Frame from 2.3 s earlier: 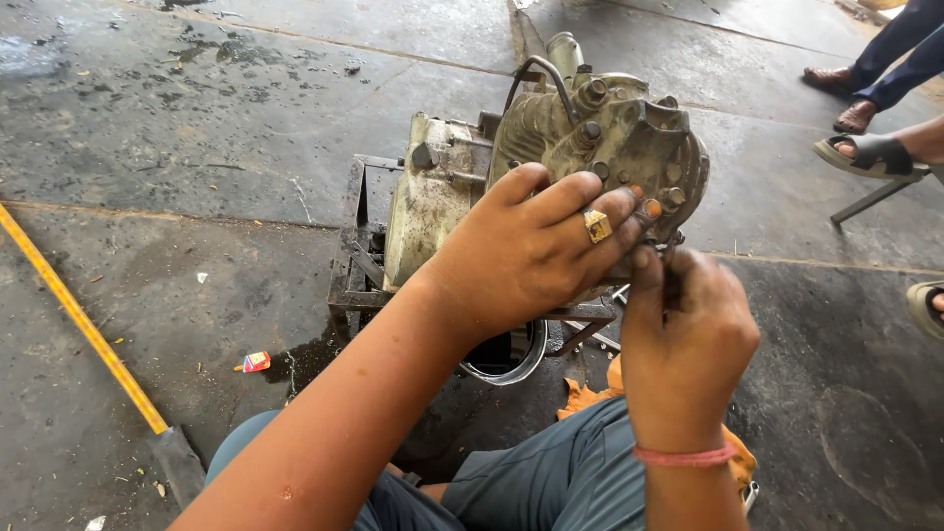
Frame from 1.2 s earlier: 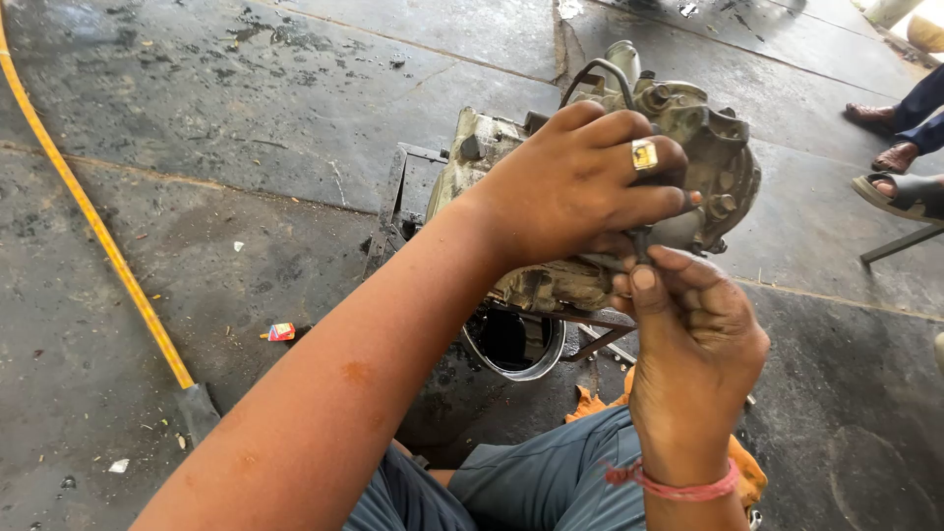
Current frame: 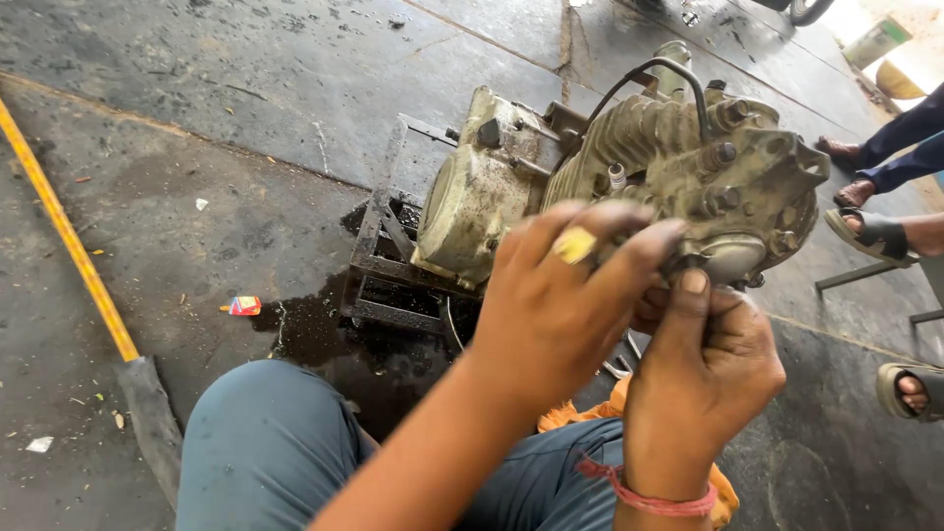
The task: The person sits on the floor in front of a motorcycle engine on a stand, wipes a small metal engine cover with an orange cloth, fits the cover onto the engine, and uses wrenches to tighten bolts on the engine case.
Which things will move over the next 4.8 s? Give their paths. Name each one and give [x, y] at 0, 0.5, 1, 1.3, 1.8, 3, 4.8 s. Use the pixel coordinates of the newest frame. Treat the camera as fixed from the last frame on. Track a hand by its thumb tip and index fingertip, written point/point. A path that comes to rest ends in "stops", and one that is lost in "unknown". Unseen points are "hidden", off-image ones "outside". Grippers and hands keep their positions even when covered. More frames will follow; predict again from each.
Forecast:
small domed metal engine cover: [730, 258] [717, 268] [706, 298] [705, 300] [658, 328] [767, 281] hidden
small dark bolt: [689, 265] [678, 281] [653, 311] [643, 324] [631, 339] [748, 281] hidden
left hand: [653, 273]/[670, 230] [664, 270]/[653, 284] [691, 274]/[658, 307] [679, 275]/[661, 302] [644, 337]/[617, 336] [760, 295]/[726, 284] unknown
right hand: [698, 272]/[677, 292] [675, 310]/[698, 318] [707, 324]/[782, 303] [683, 326]/[752, 295] [681, 346]/[694, 325] [729, 380]/[711, 352] unknown

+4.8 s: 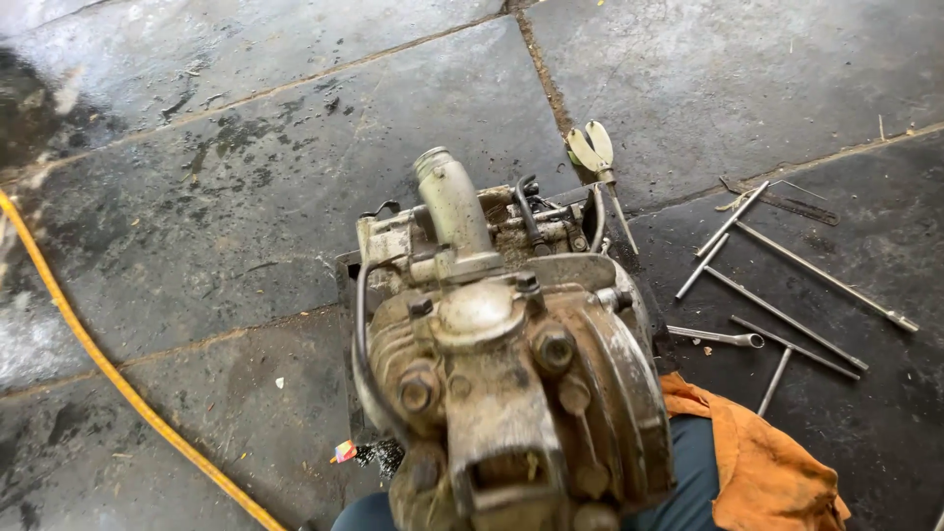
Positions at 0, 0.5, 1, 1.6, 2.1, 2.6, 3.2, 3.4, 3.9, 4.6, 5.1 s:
small dark bolt: hidden [602, 496] [595, 506] [604, 488] [591, 497] [596, 523] outside [618, 512] [630, 530] [644, 527] hidden

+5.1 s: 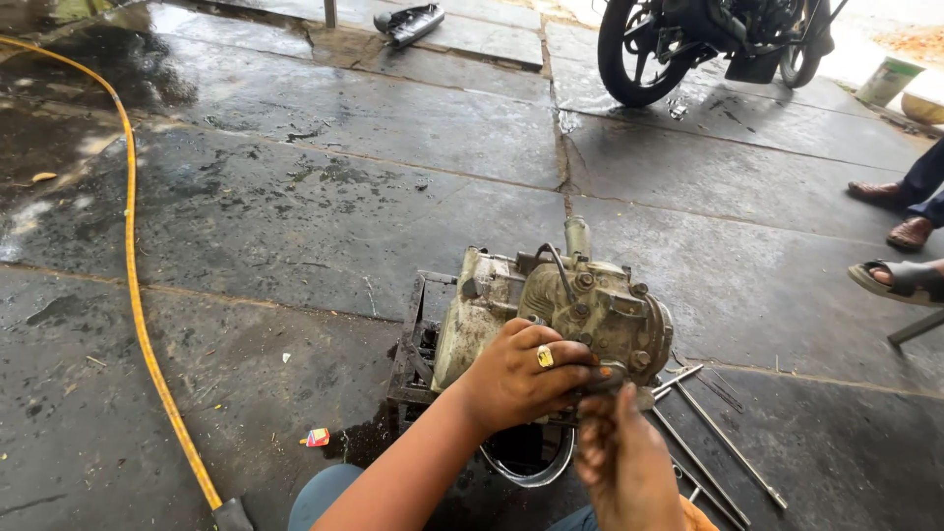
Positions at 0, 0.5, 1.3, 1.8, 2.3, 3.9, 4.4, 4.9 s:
small domed metal engine cover: [605, 376] [600, 382] [608, 385] [615, 379] [614, 354] hidden hidden [578, 362]
left hand: [581, 401]/[591, 378] [561, 405]/[595, 378] [563, 403]/[581, 381] [568, 400]/[584, 371] [578, 382]/[584, 353] unknown
right hand: [629, 400]/[593, 412] [574, 402]/[577, 412] [582, 403]/[594, 395] [592, 398]/[600, 386] unknown

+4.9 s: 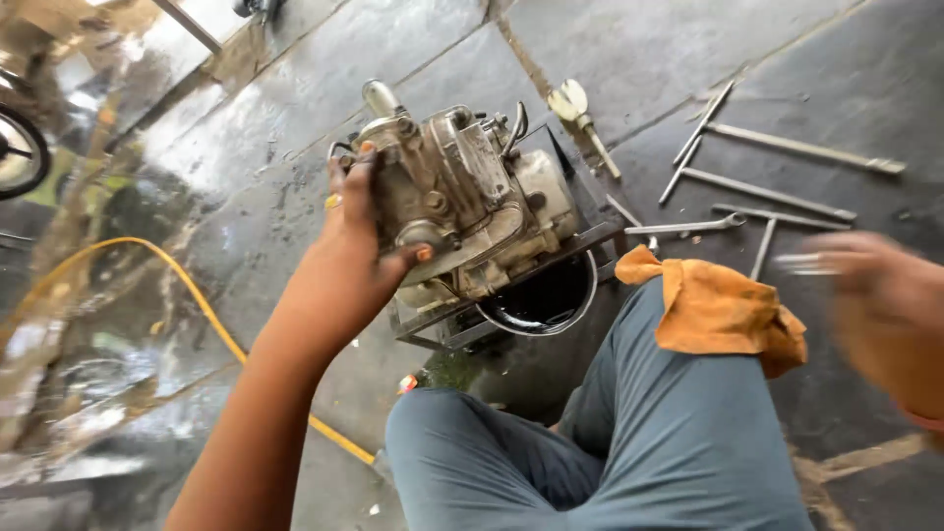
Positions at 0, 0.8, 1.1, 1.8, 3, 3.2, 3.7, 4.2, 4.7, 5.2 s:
offset ring wrench: [744, 482] [496, 236] [494, 235] [413, 393] [366, 356] [363, 343] [455, 322] [479, 250] [462, 315] [363, 351]
small dark bolt: hidden [404, 269] [400, 263] [406, 259] [407, 259] [407, 259] [393, 264] [394, 268] [454, 253] [406, 264]
left hand: [421, 253]/[358, 155] [382, 265]/[321, 163] [378, 263]/[318, 163] [383, 262]/[330, 163] [374, 260]/[337, 167] [376, 262]/[334, 170] [373, 272]/[329, 171] [370, 268]/[320, 173] [377, 282]/[333, 170] [357, 305]/[341, 181]

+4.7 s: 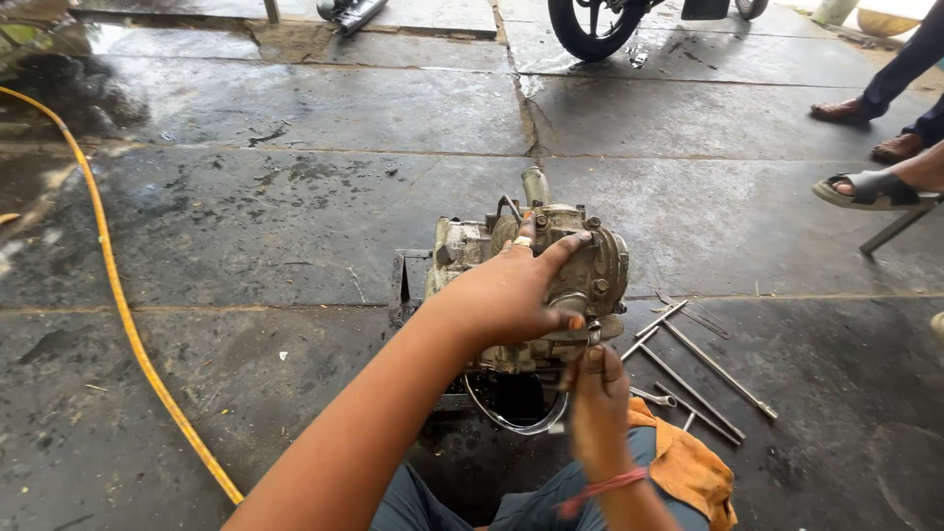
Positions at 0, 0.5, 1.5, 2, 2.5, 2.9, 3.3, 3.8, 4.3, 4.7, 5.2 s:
offset ring wrench: [577, 378] [509, 373] [593, 318] [669, 246] [688, 261] [690, 265] [632, 361] [521, 351] [568, 248] [670, 247] [512, 377]
small dark bolt: [593, 326] [585, 322] hidden hidden hidden hidden hidden [593, 341] [583, 333] [576, 328] [570, 323]
left hand: [566, 325]/[579, 224] [527, 332]/[576, 234] [529, 324]/[575, 236] [534, 337]/[576, 233] [584, 334]/[592, 255] [589, 333]/[590, 272] [589, 334]/[588, 271] [547, 315]/[537, 205] [548, 274]/[540, 223] [626, 298]/[624, 283] [573, 354]/[566, 292]
right hand: [588, 348]/[573, 354] [552, 352]/[532, 345] [616, 307]/[605, 309] [633, 274]/[629, 301] [648, 281]/[633, 323] [682, 361]/[687, 339] [639, 355]/[643, 365] [469, 351]/[431, 334] [586, 225]/[570, 216] [653, 303]/[646, 228] [507, 388]/[478, 391]

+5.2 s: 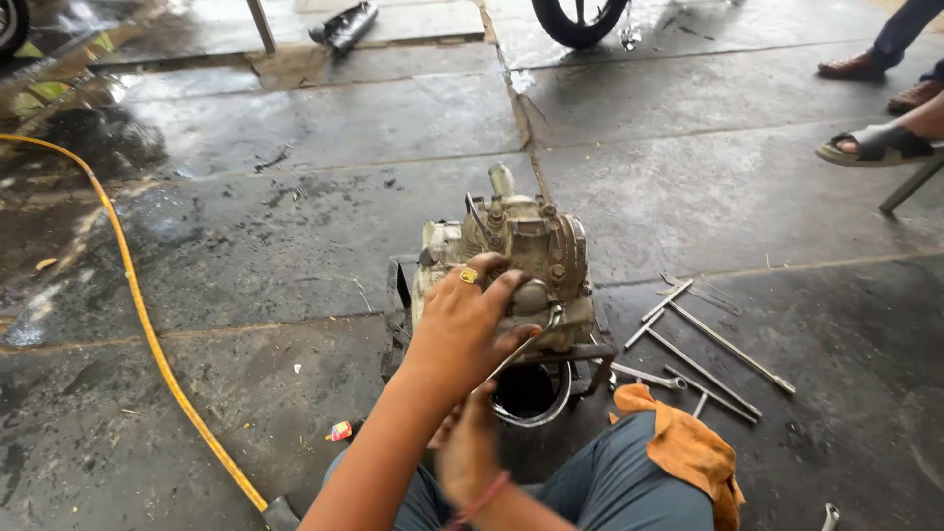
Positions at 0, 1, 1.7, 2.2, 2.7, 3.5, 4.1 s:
offset ring wrench: [499, 369] [637, 415] [672, 331] [623, 352] [489, 365] [476, 350] [472, 337]
left hand: [534, 337]/[520, 278] [518, 378]/[505, 339] [539, 332]/[529, 265] [539, 336]/[532, 260] [521, 312]/[528, 269] [516, 309]/[522, 267] [505, 306]/[519, 267]
right hand: [495, 380]/[467, 385] [658, 428]/[652, 418] [657, 351]/[633, 316] [632, 368]/[611, 346] [503, 368]/[478, 356] [500, 356]/[476, 342] [494, 336]/[477, 326]

